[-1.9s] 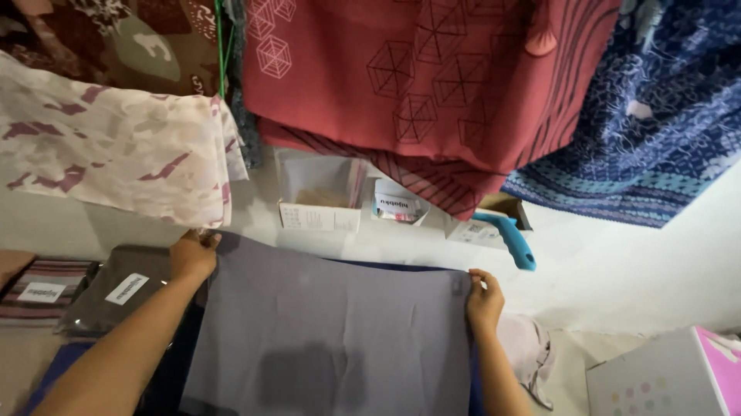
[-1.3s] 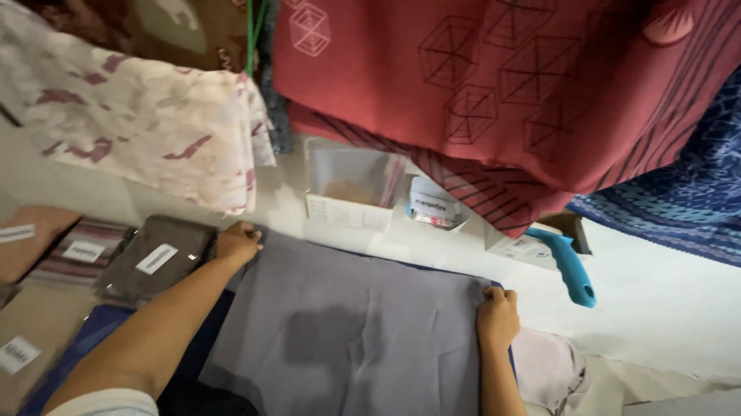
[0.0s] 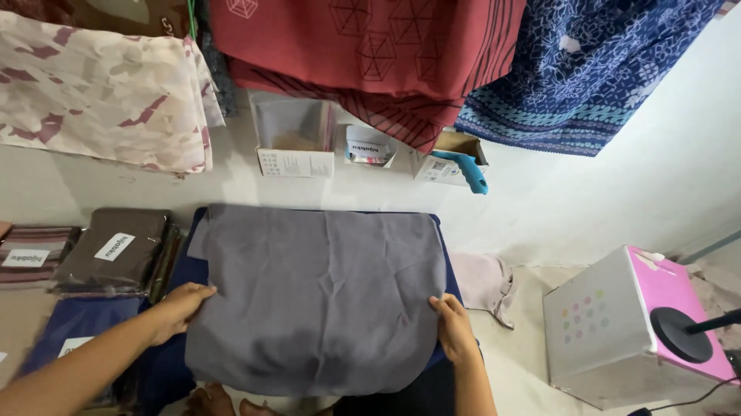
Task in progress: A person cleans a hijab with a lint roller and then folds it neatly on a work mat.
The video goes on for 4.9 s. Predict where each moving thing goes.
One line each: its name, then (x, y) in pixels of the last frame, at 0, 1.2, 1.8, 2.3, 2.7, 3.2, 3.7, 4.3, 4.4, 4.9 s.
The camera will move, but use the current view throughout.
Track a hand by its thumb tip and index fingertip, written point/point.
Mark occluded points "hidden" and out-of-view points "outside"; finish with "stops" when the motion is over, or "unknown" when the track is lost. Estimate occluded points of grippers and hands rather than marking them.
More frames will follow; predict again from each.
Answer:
grey hijab: (318, 298) (330, 295) (334, 296) (336, 294) (332, 291) (331, 294) (327, 290) (327, 297) (331, 299) (321, 297)
blue lint roller: (463, 163) (463, 163) (468, 154) (315, 324) (226, 242) (356, 351) (305, 221) (415, 329) (406, 297) (379, 241)
left hand: (211, 290)/(214, 295) (195, 313)/(193, 315) (193, 323)/(187, 326) (197, 320)/(189, 330) (188, 320)/(185, 321) (191, 321)/(188, 330) (187, 322)/(183, 330) (187, 319)/(178, 332) (187, 320)/(180, 334) (181, 322)/(172, 334)
right hand: (435, 298)/(439, 306) (474, 310)/(485, 296) (477, 160)/(484, 156) (343, 351)/(331, 324) (238, 259)/(233, 240) (377, 347)/(370, 323) (309, 236)/(311, 217) (436, 358)/(434, 329) (421, 324)/(421, 299) (386, 262)/(390, 242)

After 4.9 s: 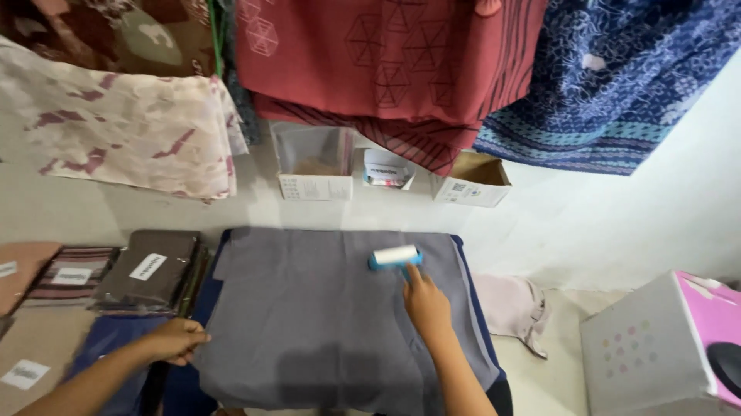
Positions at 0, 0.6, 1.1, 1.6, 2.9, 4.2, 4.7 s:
grey hijab: (342, 318) (343, 320) (337, 315) (335, 309) (341, 297) (341, 283) (334, 291)
blue lint roller: (399, 265) (462, 294) (459, 246) (489, 177) (481, 182) stops
left hand: (207, 338)/(198, 349) (211, 341)/(206, 348) (203, 337)/(203, 340) (200, 333)/(192, 335) (208, 251)/(202, 253) (229, 297)/(231, 300) (219, 330)/(201, 308)
right hand: (407, 286)/(411, 265) (470, 318)/(477, 297) (484, 264)/(481, 248) (508, 197)/(510, 181) (487, 249)/(492, 256) (476, 293)/(487, 296) (512, 247)/(521, 240)

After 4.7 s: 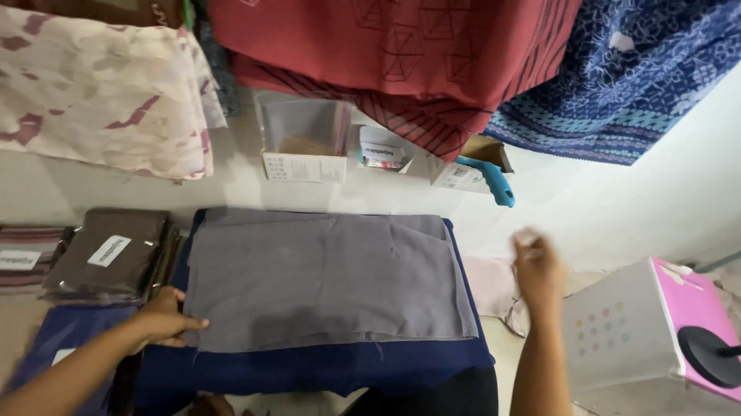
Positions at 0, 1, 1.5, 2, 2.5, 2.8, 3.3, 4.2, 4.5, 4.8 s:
grey hijab: (326, 281) (338, 277) (330, 278) (324, 282) (323, 288) (327, 287) (321, 274) (324, 305) stops
blue lint roller: (486, 172) (313, 302) (392, 295) (481, 305) (494, 167) (485, 178) stops
left hand: (203, 326)/(182, 302) (213, 332)/(216, 289) (206, 337)/(206, 286) (208, 337)/(212, 284) (165, 361)/(183, 342) (181, 349)/(185, 346) (186, 292)/(186, 290) (207, 302)/(201, 301) (176, 321)/(181, 313) (200, 279)/(199, 284)
right hand: (517, 242)/(525, 234) (332, 306)/(325, 292) (409, 295)/(399, 286) (516, 313)/(508, 301) (520, 192)/(512, 178) (527, 261)/(519, 249) (471, 345)/(457, 334) (456, 308)/(450, 308) (496, 348)/(493, 345) (444, 296)/(442, 289)

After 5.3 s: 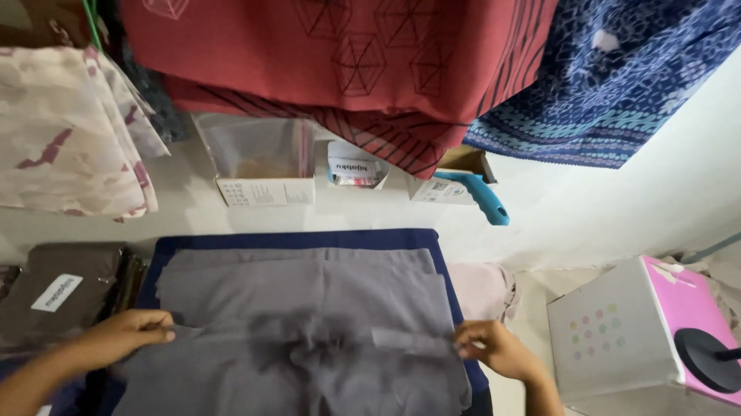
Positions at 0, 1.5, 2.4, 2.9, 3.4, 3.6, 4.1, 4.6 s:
grey hijab: (303, 335) (288, 317) (295, 344) outside outside outside (304, 315) (313, 312)
left hand: (168, 335)/(165, 344) (170, 252)/(169, 258) (108, 262)/(104, 251) outside unknown
right hand: (462, 357)/(457, 352) (422, 254)/(426, 259) (450, 270)/(448, 267) outside outside (723, 231)/outside (459, 234)/(457, 228) (424, 235)/(431, 238)

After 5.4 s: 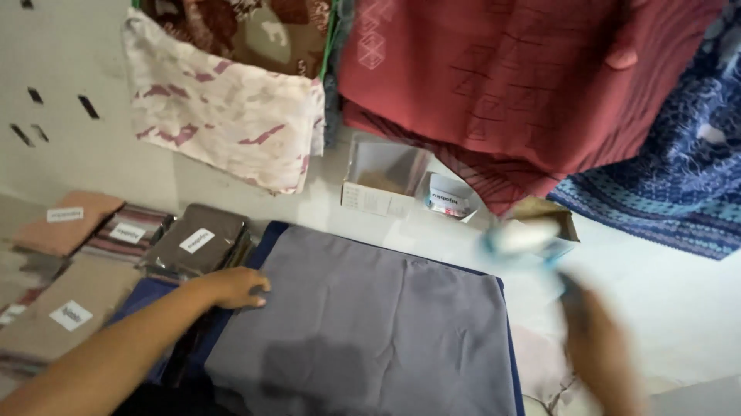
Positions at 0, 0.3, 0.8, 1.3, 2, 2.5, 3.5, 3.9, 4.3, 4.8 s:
blue lint roller: (535, 252) (351, 321) (316, 274) (373, 327) (350, 300) (337, 282) (416, 302) (461, 320) (505, 305) (557, 229)
left hand: (259, 304)/(264, 291) (250, 298)/(257, 283) (250, 296)/(258, 277) (292, 311)/(297, 288) (277, 308)/(289, 291) (312, 280)/(314, 272) (281, 263)/(281, 265) (297, 262)/(296, 252) (297, 279)/(300, 263) (287, 295)/(295, 279)
right hand: (567, 306)/(571, 281) (368, 343)/(365, 320) (323, 286)/(325, 265) (381, 352)/(379, 325) (365, 320)/(362, 295) (347, 303)/(347, 279) (436, 336)/(437, 309) (478, 360)/(490, 335) (516, 355)/(529, 333) (572, 254)/(574, 236)

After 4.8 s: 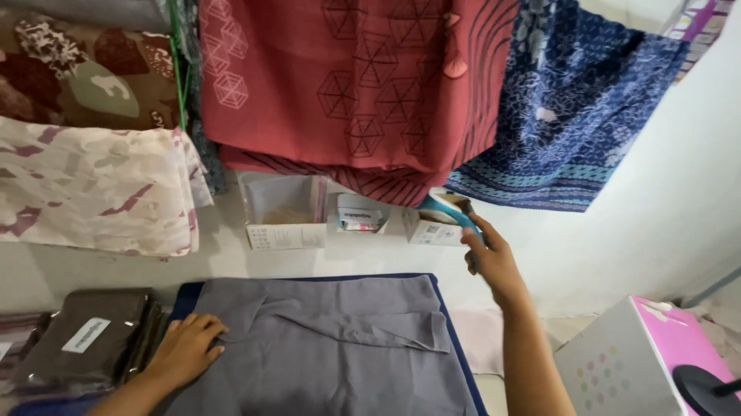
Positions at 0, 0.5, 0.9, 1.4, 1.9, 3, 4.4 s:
grey hijab: (322, 352) (319, 358) (321, 355) (317, 339) (318, 340) (312, 336) (307, 363)
left hand: (219, 351)/(224, 330) (219, 340)/(223, 322) (202, 293)/(197, 296) (227, 286)/(214, 298) (208, 282)/(202, 289) (206, 282)/(201, 282) (129, 278)/(127, 276)
right hand: (467, 234)/(467, 216) (447, 359)/(430, 327) (443, 291)/(438, 290) (428, 265)/(430, 271) (428, 268)/(428, 273) (425, 276)/(424, 277) (472, 282)/(471, 280)

